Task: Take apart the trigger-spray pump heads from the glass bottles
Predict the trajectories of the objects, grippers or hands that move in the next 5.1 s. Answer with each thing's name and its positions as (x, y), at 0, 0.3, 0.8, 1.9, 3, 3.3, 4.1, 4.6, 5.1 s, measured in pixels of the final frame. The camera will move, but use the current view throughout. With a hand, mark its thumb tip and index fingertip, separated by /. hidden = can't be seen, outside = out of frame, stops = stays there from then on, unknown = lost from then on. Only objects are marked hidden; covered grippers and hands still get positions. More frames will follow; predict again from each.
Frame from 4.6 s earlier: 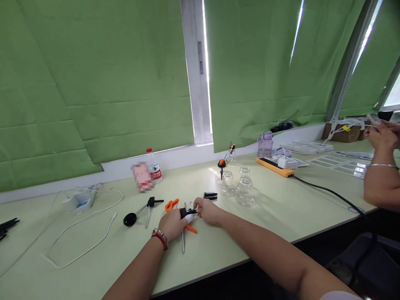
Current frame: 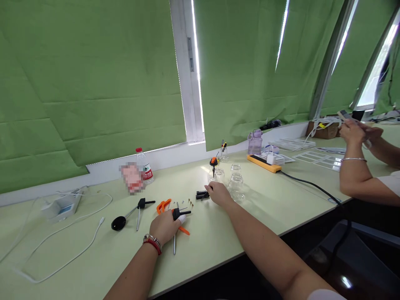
black pump head with metal spout: (176, 214) (176, 214) (176, 214) (176, 214) (176, 215) (176, 215) (185, 224) (182, 224) (182, 229)
orange trigger lever: (184, 231) (184, 231) (184, 231) (184, 231) (184, 232) (183, 233) (178, 243) (174, 244) (170, 249)
black pump cylinder tube: (204, 195) (206, 194) (207, 192) (203, 203) hidden hidden (204, 198) stops
left hand: (183, 215)/(175, 223) (184, 215)/(175, 223) (183, 216)/(175, 222) (183, 215)/(176, 222) (184, 217)/(176, 222) (184, 217)/(175, 222) (189, 233)/(187, 230) (187, 236)/(185, 232) (184, 241)/(187, 237)
right hand: (207, 185)/(210, 193) (208, 183)/(212, 192) (210, 182)/(211, 190) (206, 205)/(208, 202) (195, 202)/(192, 193) (194, 200)/(192, 195) (183, 212)/(186, 216) (183, 216)/(190, 220) (180, 207)/(178, 208)

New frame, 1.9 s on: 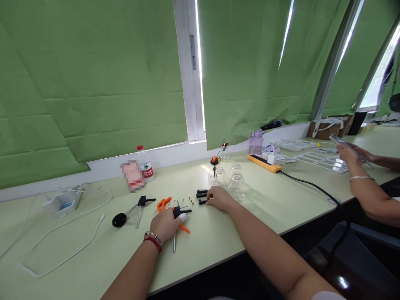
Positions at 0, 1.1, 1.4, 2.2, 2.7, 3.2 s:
black pump head with metal spout: (177, 212) (177, 213) (177, 213) (185, 222) (183, 222) (183, 227)
orange trigger lever: (184, 229) (184, 230) (184, 231) (178, 240) (174, 242) (170, 247)
left hand: (184, 213)/(176, 220) (184, 215)/(176, 220) (184, 215)/(175, 220) (189, 231)/(187, 227) (187, 234)/(185, 230) (184, 239)/(187, 235)
right hand: (207, 204)/(208, 201) (195, 200)/(192, 192) (195, 199)/(192, 193) (183, 210)/(186, 214) (183, 214)/(190, 218) (181, 205)/(178, 206)

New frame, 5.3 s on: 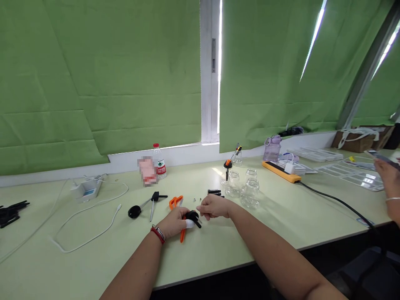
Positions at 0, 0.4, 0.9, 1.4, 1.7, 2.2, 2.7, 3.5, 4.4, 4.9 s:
black pump head with metal spout: (192, 217) (191, 214) (197, 224) (197, 232) (195, 229) (184, 201) (200, 188) (199, 193) (180, 187) (146, 197)
orange trigger lever: (183, 235) (188, 232) (188, 241) (184, 246) (181, 245) (185, 217) (184, 210) (176, 209) stops
left hand: (194, 223)/(196, 221) (195, 222)/(196, 220) (197, 237)/(198, 232) (195, 249)/(202, 237) (195, 242)/(199, 235) (189, 207)/(190, 200) (180, 205)/(183, 197) (169, 202)/(171, 207) (176, 200)/(176, 207) (153, 205)/(151, 208)
right hand: (197, 208)/(202, 216) (198, 218)/(201, 221) (193, 214)/(201, 219) (191, 203)/(189, 206) (191, 207)/(189, 209) (189, 199)/(189, 204) (203, 187)/(202, 189) (202, 191)/(201, 193) (197, 194)/(195, 193) (195, 197)/(193, 199)

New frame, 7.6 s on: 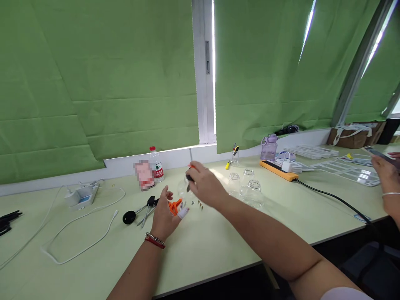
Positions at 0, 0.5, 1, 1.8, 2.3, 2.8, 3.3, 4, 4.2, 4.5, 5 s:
black pump head with orange trigger: (191, 173) (173, 192) (176, 202) (173, 204) stops
clear glass bottle: (187, 187) (176, 212) (178, 235) (171, 234) stops
small brass nozzle tip: (190, 149) (184, 168) (202, 191) (199, 196) (199, 198) (199, 198) (199, 198) (203, 207) (203, 210) (202, 207) (201, 202)
left hand: (183, 207)/(168, 186) (182, 212)/(180, 201) (176, 229)/(187, 214) (175, 210)/(178, 205) stops
right hand: (192, 181)/(186, 177) (185, 191)/(184, 178) (200, 184)/(207, 196) (198, 192)/(200, 200) (197, 196)/(198, 197) (198, 195)/(199, 199) (199, 191)/(199, 199) (206, 212)/(207, 211) (206, 213)/(205, 213) (204, 209)/(203, 206) (203, 205)/(201, 203)

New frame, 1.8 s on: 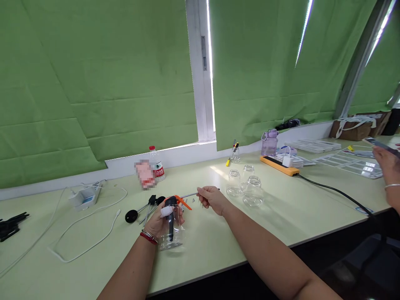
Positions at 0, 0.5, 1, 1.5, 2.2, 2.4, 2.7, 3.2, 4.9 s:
small brass nozzle tip: (198, 193) (198, 195) (198, 195) (199, 195) (203, 204) (203, 207) (202, 204) stops
left hand: (175, 208)/(178, 203) (175, 208)/(178, 205) (174, 207)/(178, 204) (174, 207)/(178, 204) (173, 207)/(176, 202) (173, 207)/(177, 202) (174, 207)/(177, 202) (174, 207)/(177, 203) (167, 199)/(175, 202)
right hand: (197, 189)/(199, 197) (197, 194)/(198, 195) (197, 192)/(199, 196) (198, 189)/(199, 197) (206, 209)/(207, 208) (206, 210)/(205, 210) (205, 206)/(203, 203) (203, 202)/(202, 200) outside/(162, 292)

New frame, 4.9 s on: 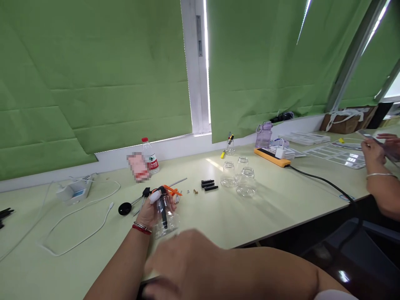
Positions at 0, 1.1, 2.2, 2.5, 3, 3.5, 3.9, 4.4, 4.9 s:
black pump head with orange trigger: (162, 191) (169, 229) (170, 236) (171, 238) (171, 238) (169, 236) (167, 234) (168, 235) (172, 238)
clear glass bottle: (165, 217) (194, 229) (194, 234) (194, 235) (195, 235) (212, 219) (232, 200) (236, 188) (238, 185)
left hand: (161, 192)/(168, 194) (171, 220)/(170, 232) unknown
right hand: outside/(155, 281) (207, 243)/(197, 219) (207, 247)/(199, 214) (208, 251)/(197, 220) (211, 247)/(199, 230) (228, 222)/(212, 211) (231, 212)/(236, 192) (236, 199)/(243, 184) (219, 222)/(211, 207)

